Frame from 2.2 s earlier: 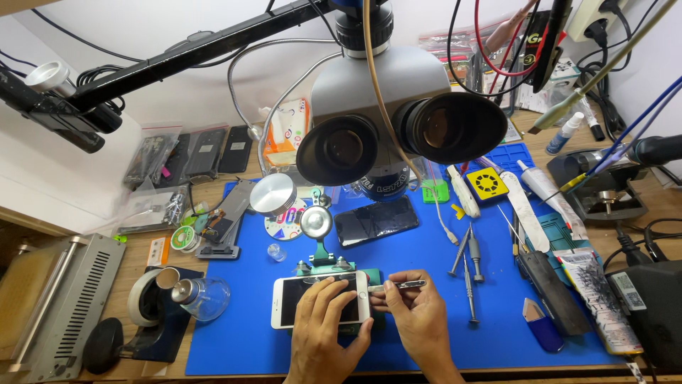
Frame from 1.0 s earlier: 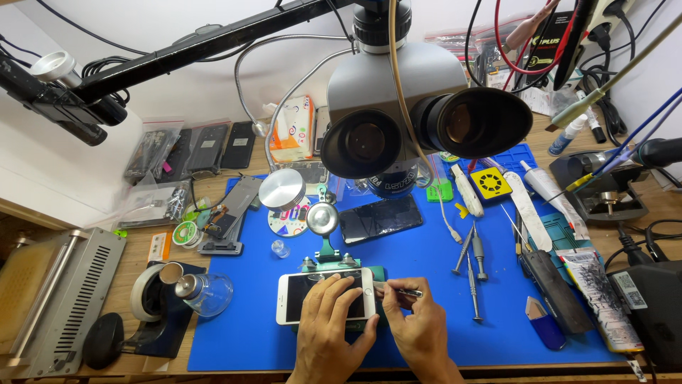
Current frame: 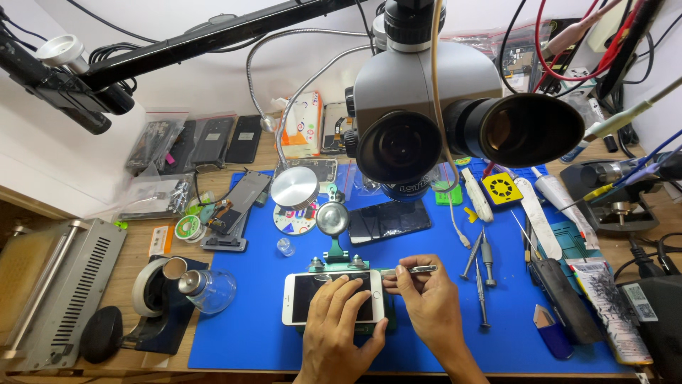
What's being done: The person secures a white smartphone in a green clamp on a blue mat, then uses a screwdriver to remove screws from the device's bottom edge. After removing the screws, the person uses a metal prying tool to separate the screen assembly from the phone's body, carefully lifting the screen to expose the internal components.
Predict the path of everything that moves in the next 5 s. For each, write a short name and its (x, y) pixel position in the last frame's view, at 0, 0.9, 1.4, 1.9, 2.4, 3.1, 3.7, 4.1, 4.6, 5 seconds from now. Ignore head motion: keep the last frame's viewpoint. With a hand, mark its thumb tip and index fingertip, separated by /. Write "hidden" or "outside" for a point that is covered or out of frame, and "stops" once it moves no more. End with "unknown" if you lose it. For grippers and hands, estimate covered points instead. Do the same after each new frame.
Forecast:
white smartphone: (332, 298) (330, 302) (329, 301) (329, 301) (329, 301) (328, 300) (328, 299) (312, 299) (290, 298) (269, 297)
thin metal prying tool: (410, 270) (403, 311) (394, 303) (413, 286) (399, 358) (375, 362) (370, 369) (404, 334) (421, 317) (425, 300)
left hand: (384, 322)/(369, 299) (320, 333)/(316, 311) (300, 338)/(290, 310) (284, 319)/(278, 284) (300, 296)/(311, 286) (300, 296)/(312, 284) (299, 293)/(314, 281) (283, 291)/(297, 282) (257, 293)/(271, 278) (231, 291)/(241, 270)
right hand: (400, 274)/(402, 271) (412, 323)/(405, 314) (390, 332)/(382, 316) (403, 310)/(398, 290) (390, 347)/(378, 346) (359, 343)/(358, 349) (362, 347)/(344, 359) (409, 346)/(394, 353) (423, 329)/(409, 335) (424, 310)/(411, 317)

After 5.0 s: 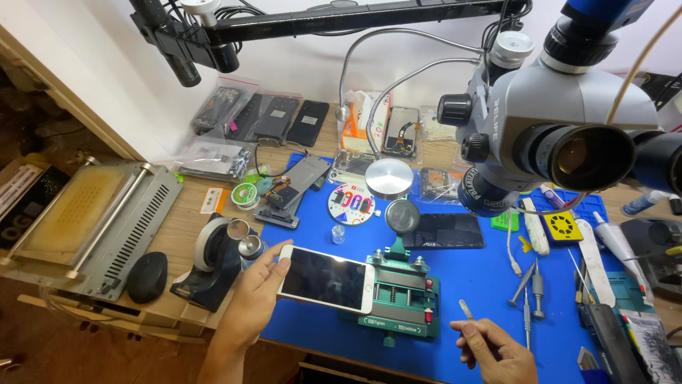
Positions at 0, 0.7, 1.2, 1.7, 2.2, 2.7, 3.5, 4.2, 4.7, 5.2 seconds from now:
white smartphone: (325, 279) (328, 284) (327, 253) (322, 252) (319, 256) (313, 257) (308, 262) (306, 261) (305, 260) (312, 263)
thin metal prying tool: (471, 318) (401, 318) (381, 297) (436, 289) (409, 288) (406, 291) (392, 299) (395, 292) (396, 280) (393, 285)
left hand: (287, 266)/(295, 247) (284, 251)/(296, 231) (297, 235)/(333, 220) (292, 236)/(332, 217) (280, 236)/(334, 223) (271, 241)/(334, 230) (262, 254)/(342, 245) (261, 251)/(328, 235) (260, 245)/(326, 232) (274, 239)/(329, 236)
right hand: (469, 327)/(452, 331) (384, 330)/(375, 306) (361, 326)/(371, 275) (431, 294)/(418, 276) (394, 289)/(390, 284) (390, 293)/(388, 287) (375, 303)/(371, 287) (379, 298)/(375, 286) (380, 291)/(373, 285) (381, 292)/(372, 294)

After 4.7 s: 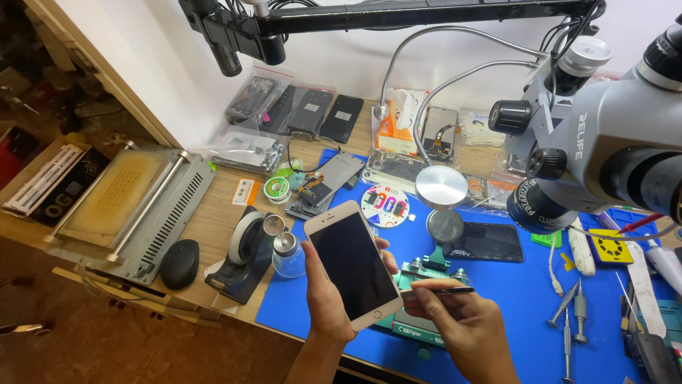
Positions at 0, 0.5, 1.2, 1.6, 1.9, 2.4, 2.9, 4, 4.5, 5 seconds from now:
white smartphone: (353, 267) (358, 269) (356, 274) (361, 277) (361, 277) (365, 280) (369, 287) (376, 297) (380, 300) (379, 304)
thin metal prying tool: (438, 291) (435, 296) (441, 303) (441, 308) (443, 316) (444, 304) (444, 299) (446, 297) (450, 310) (438, 294)
left hand: (304, 246)/(371, 237) (316, 240)/(374, 241) (308, 251)/(378, 250) (318, 250)/(384, 252) (311, 259)/(389, 257) (319, 253)/(394, 266) (324, 257)/(393, 264) (334, 264)/(411, 294) (336, 270)/(423, 288) (340, 264)/(412, 294)
right hand: (421, 302)/(413, 294) (422, 302)/(412, 303) (425, 310)/(417, 303) (427, 314)/(419, 308) (423, 315)/(421, 302) (430, 311)/(423, 302) (429, 305)/(421, 301) (430, 302)/(420, 291) (433, 307)/(430, 296) (425, 298)/(409, 290)

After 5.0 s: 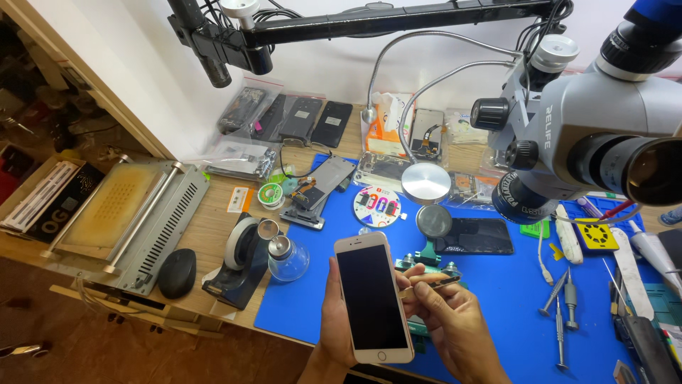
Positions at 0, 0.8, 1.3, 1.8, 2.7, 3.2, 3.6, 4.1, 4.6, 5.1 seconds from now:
white smartphone: (373, 298) (378, 299) (376, 299) (366, 277) (375, 282) (380, 286) (373, 283) (366, 281) (382, 287) (374, 285)
thin metal prying tool: (430, 287) (442, 281) (457, 278) (432, 306) (450, 297) (464, 291) (481, 286) (512, 344) hidden hidden
left hand: (334, 262)/(404, 286) (339, 263)/(411, 270) (339, 258)/(413, 282) (326, 265)/(331, 230) (340, 264)/(334, 228) (350, 265)/(342, 233) (335, 260)/(340, 235) (321, 253)/(344, 232) (343, 262)/(349, 235) (332, 259)/(339, 231)
right hand: (418, 291)/(403, 284) (426, 287)/(423, 279) (452, 278)/(434, 274) (392, 337)/(410, 284) (418, 320)/(420, 282) (429, 311)/(437, 277) (454, 308)/(460, 271) (505, 335)/(468, 337) (396, 345)/(391, 308) (436, 348)/(450, 341)

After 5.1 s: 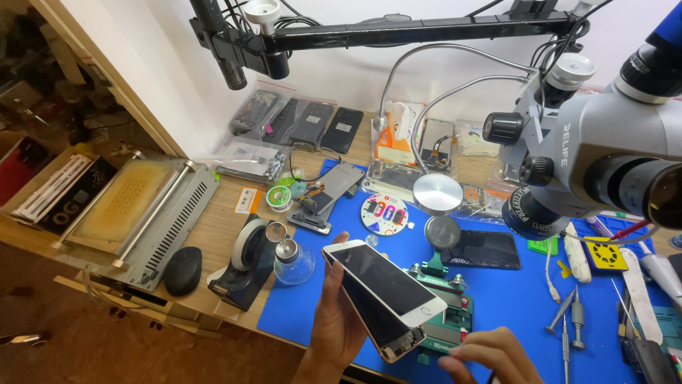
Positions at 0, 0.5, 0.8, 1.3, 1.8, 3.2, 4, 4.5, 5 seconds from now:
white smartphone: (380, 295) (400, 311) (405, 312) (399, 312) (401, 309) (413, 312) (383, 319) (374, 316) (366, 321)
left hand: (340, 268)/(347, 239) (373, 297)/(364, 252) (375, 301)/(368, 250) (370, 302)/(369, 252) (370, 299)/(376, 256) (387, 318)/(382, 258) (350, 279)/(404, 285) (351, 285)/(402, 293) (339, 282)/(390, 280)
right hand: (440, 363)/(455, 357) (442, 369)/(442, 302) (438, 352)/(434, 310) (452, 333)/(434, 307) (436, 344)/(431, 308) (482, 346)/(457, 310) (442, 288)/(446, 288) (446, 257)/(441, 265) (429, 260)/(423, 265)

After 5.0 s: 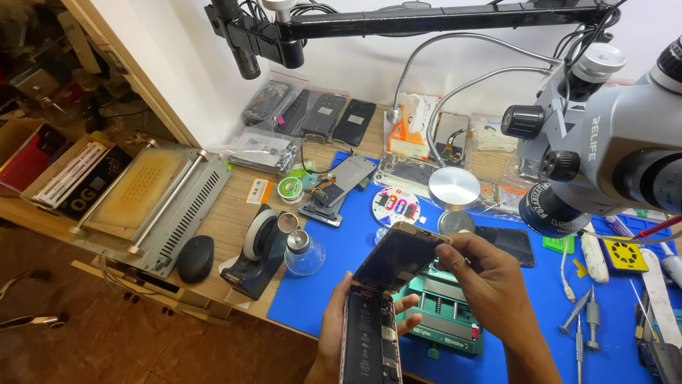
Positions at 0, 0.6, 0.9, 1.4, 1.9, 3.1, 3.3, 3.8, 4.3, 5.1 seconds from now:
white smartphone: (378, 315) (365, 310) (356, 301) (363, 303) (374, 314) stops
left hand: (351, 275)/(403, 274) (334, 275)/(373, 272) (321, 264)/(358, 272) (331, 268)/(376, 256) (346, 280)/(401, 275) (347, 281)/(390, 274) (349, 278)/(410, 279) (350, 276)/(402, 276) (346, 278)/(403, 277) (349, 281)/(391, 276)
right hand: (444, 256)/(438, 261) (435, 249)/(427, 231) (526, 286)/(521, 272) (524, 290)/(518, 285) (398, 310)/(395, 299) (398, 316)/(389, 309) (395, 305)/(405, 304) (398, 308)/(395, 303) (401, 316)/(399, 307) (393, 309)/(390, 307)

